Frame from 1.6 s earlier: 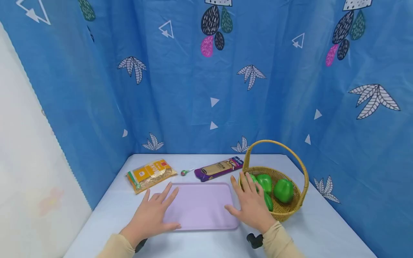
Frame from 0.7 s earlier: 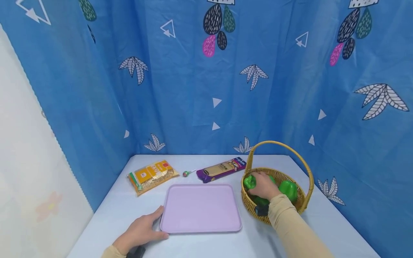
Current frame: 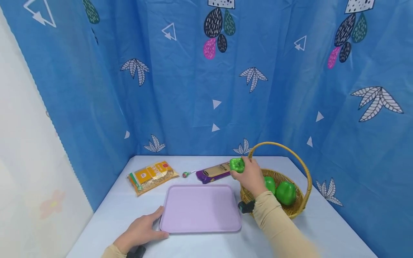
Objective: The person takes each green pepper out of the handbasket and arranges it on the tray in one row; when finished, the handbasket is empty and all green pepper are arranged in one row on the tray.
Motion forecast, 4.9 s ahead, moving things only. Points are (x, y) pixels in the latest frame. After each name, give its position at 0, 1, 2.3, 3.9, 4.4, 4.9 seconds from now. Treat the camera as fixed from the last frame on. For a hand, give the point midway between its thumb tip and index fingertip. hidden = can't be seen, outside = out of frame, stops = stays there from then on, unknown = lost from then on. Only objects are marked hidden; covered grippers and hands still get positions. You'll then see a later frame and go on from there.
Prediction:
green bell pepper: (237, 166) (180, 182) (179, 187) stops
green bell pepper: (269, 185) (269, 185) (269, 185) (255, 184) (255, 184) (257, 175)
right hand: (236, 166) (178, 183) (257, 163) (255, 179) (255, 178) (257, 170)

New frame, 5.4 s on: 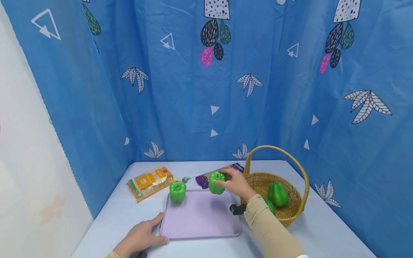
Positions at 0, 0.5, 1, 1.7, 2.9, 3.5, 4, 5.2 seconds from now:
green bell pepper: (217, 183) (197, 191) stops
green bell pepper: (278, 194) (278, 194) (278, 194) (278, 194) hidden (257, 188) (259, 187) (254, 186)
right hand: (217, 179) (195, 187) stops

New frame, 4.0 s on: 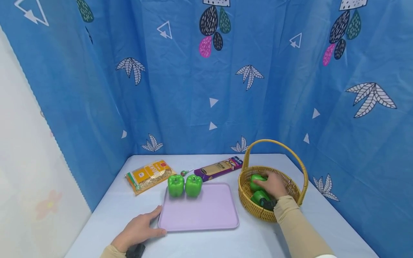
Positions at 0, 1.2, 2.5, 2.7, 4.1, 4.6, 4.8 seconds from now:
green bell pepper: (257, 182) (253, 181) (212, 184) (211, 186) stops
right hand: (258, 180) (255, 179) (213, 181) (212, 183) (247, 174) (252, 196) (252, 196)

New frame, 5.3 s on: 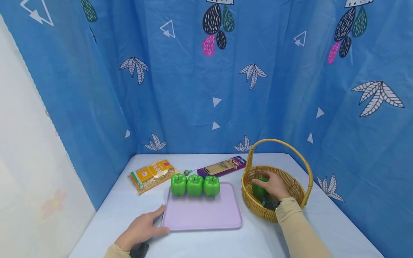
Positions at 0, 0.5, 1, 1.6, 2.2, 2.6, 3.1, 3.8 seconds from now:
green bell pepper: (261, 188) (261, 189) (258, 187) (257, 175) (230, 181) (227, 186) (227, 186) hidden
right hand: (257, 179) (257, 184) (256, 183) (254, 173) (227, 178) (225, 181) (226, 180) (207, 183)

